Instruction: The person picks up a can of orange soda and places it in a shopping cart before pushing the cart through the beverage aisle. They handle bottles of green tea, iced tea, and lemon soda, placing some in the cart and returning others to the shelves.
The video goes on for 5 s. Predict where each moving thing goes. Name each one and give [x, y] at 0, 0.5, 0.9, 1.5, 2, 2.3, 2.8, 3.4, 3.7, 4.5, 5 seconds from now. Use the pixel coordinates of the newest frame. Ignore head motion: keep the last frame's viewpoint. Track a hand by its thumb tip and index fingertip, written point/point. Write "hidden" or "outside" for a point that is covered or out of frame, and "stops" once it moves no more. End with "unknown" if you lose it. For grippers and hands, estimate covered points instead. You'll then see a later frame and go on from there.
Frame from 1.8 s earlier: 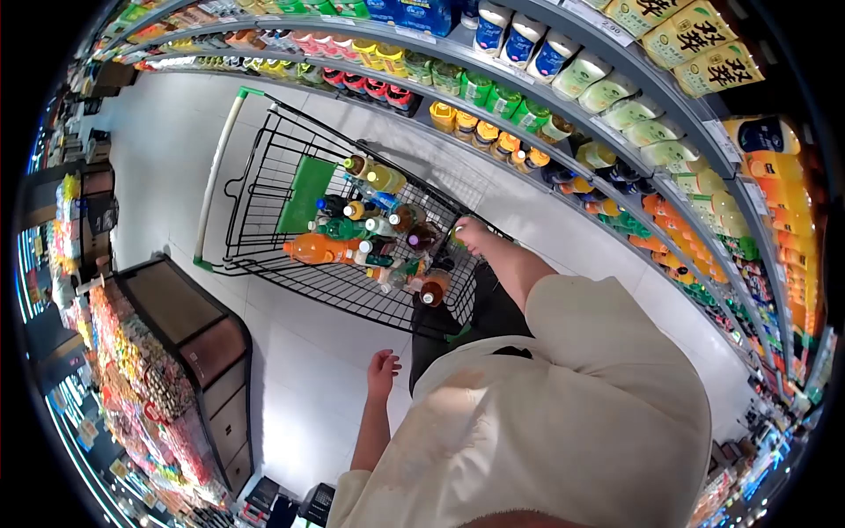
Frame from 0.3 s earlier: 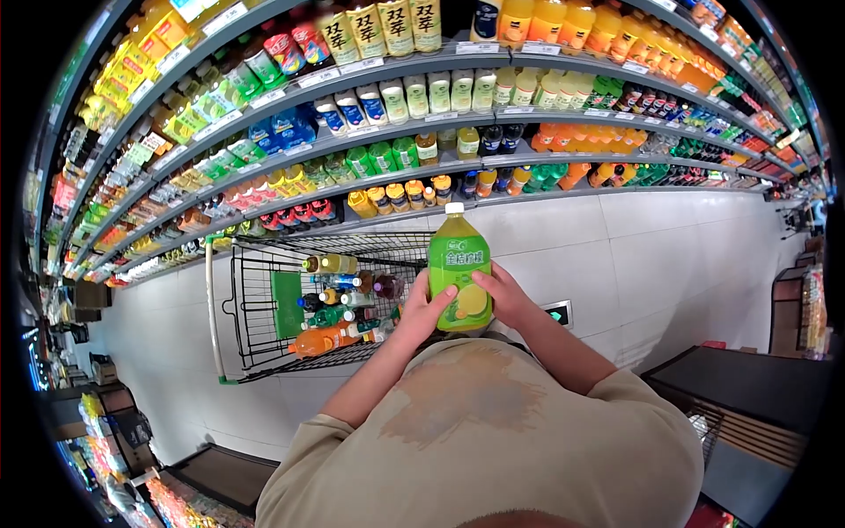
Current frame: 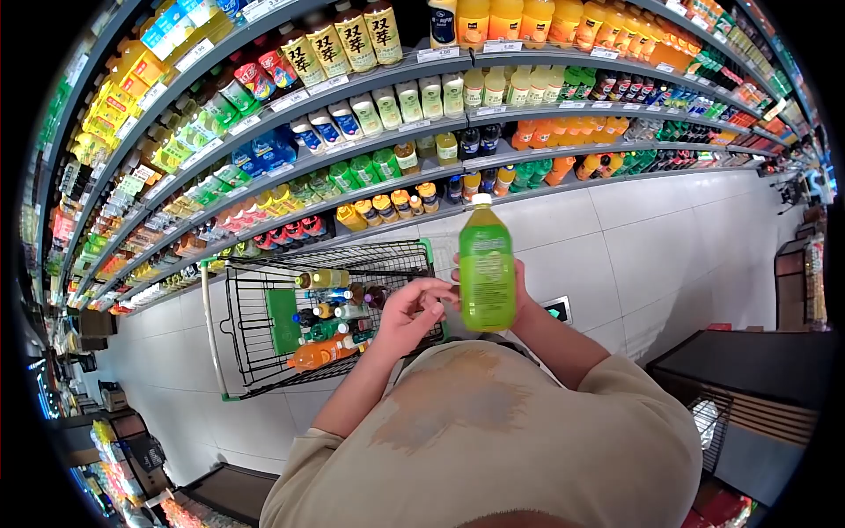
green lemon drink bottle with white cap: [487, 269] [461, 269] [422, 279] [387, 304] [412, 312] [411, 318] [356, 332] [223, 378] [198, 357] [203, 332] [140, 314]
left hand: [442, 309]/[444, 284] [449, 295]/[436, 260] [394, 275]/[414, 267] [348, 290]/[385, 291] [370, 324]/[383, 319] [359, 373]/[369, 375] [397, 470]/[393, 466] [303, 471]/[309, 470] [260, 454]/[265, 452] [199, 412]/[204, 415] [129, 341]/[130, 331]
right hand: [501, 251]/[457, 259] [479, 255]/[451, 258] [428, 289]/[429, 257] [392, 307]/[393, 288] [401, 304]/[391, 306] [404, 307]/[390, 313] [341, 325]/[326, 339] [201, 376]/[201, 384] [180, 354]/[182, 358] [180, 331]/[187, 323] [127, 325]/[126, 307]

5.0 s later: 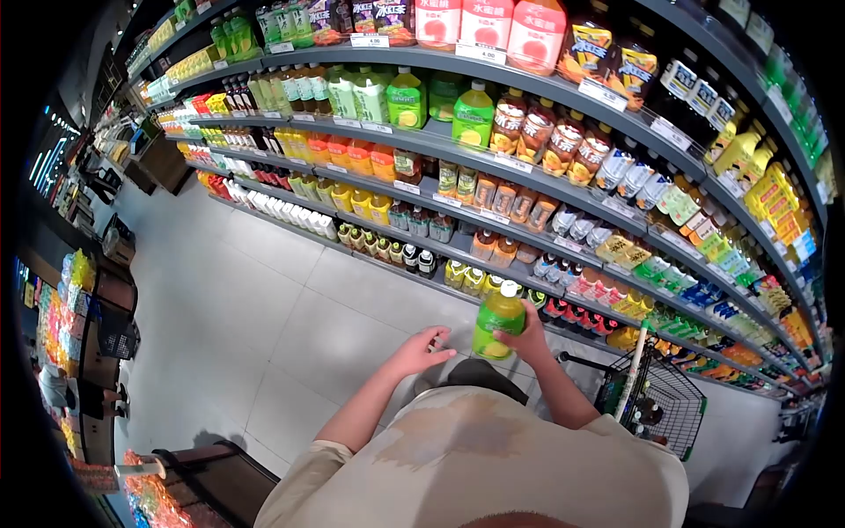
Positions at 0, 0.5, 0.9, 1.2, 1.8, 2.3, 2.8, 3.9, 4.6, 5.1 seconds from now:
green lemon drink bottle with white cap: [499, 323] [420, 229] [427, 140] [435, 102] [431, 109] [435, 112] [435, 112] [435, 112] [435, 112] hidden
black wire shopping cart with green trim: [654, 403] [654, 403] [654, 403] [654, 403] [654, 403] [654, 403] [654, 403] [642, 412] [634, 412] [635, 406]
left hand: [452, 355]/[447, 332] [417, 242]/[409, 209] [410, 140]/[411, 104] [410, 109]/[413, 72] [387, 111]/[396, 83] [339, 215]/[350, 204] [342, 240]/[344, 230] [595, 452]/[615, 445] [618, 440]/[616, 432] [623, 436]/[620, 432]
right hand: [496, 335]/[515, 304] [426, 224]/[431, 182] [428, 125]/[436, 105] [422, 91]/[434, 81] [423, 82]/[430, 77] [411, 105]/[424, 89] [454, 381]/[452, 384] [572, 481]/[575, 478] [602, 497]/[603, 494] [650, 495]/[650, 491]

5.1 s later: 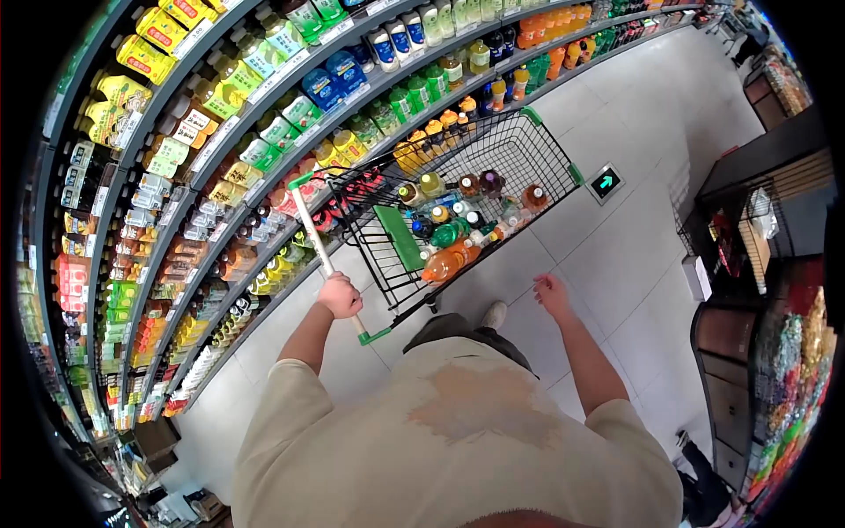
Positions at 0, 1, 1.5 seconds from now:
black wire shopping cart with green trim: [446, 209] [447, 185] [450, 191]
left hand: [358, 303]/[350, 304] [360, 289]/[353, 290] [331, 250]/[326, 259]
right hand: [536, 286]/[533, 282] [549, 195]/[549, 200] [547, 187]/[550, 197]

